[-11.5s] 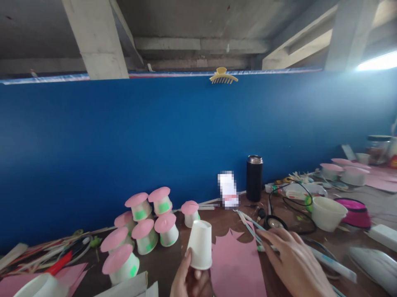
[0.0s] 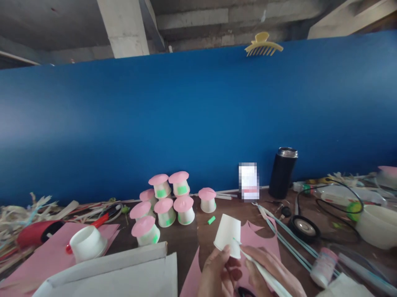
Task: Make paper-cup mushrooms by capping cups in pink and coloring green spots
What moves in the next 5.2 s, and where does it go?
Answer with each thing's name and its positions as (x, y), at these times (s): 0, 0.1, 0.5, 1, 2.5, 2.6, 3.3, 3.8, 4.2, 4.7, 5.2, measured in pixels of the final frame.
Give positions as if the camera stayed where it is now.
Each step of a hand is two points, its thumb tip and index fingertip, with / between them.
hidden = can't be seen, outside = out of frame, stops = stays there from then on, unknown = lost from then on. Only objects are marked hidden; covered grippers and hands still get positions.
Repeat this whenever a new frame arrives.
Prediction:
left hand: (226, 245)/(231, 246) (228, 246)/(235, 245) (236, 250)/(241, 265) (237, 252)/(244, 271) (237, 253)/(245, 277) (238, 254)/(245, 278) (239, 255)/(248, 275) (240, 255)/(249, 276) (239, 255)/(249, 274) (239, 256)/(248, 269) (239, 257)/(249, 265)

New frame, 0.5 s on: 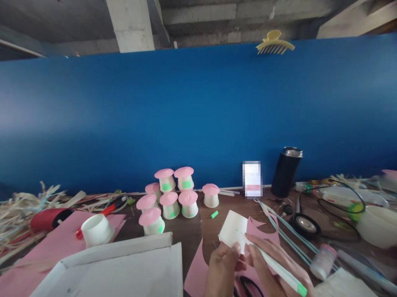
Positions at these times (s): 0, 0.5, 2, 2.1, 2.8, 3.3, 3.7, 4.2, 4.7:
left hand: (240, 241)/(244, 255) (240, 243)/(246, 261) (241, 244)/(248, 266) (241, 245)/(248, 267) (243, 246)/(251, 265) (244, 246)/(252, 266) (243, 246)/(252, 264) (243, 246)/(251, 259) (242, 247)/(252, 256)
right hand: (256, 255)/(246, 245) (256, 256)/(250, 242) (258, 255)/(251, 242) (258, 256)/(252, 243) (260, 256)/(251, 245) (258, 259)/(252, 244) (259, 260)/(251, 247) (258, 263)/(250, 248) (256, 265)/(249, 249)

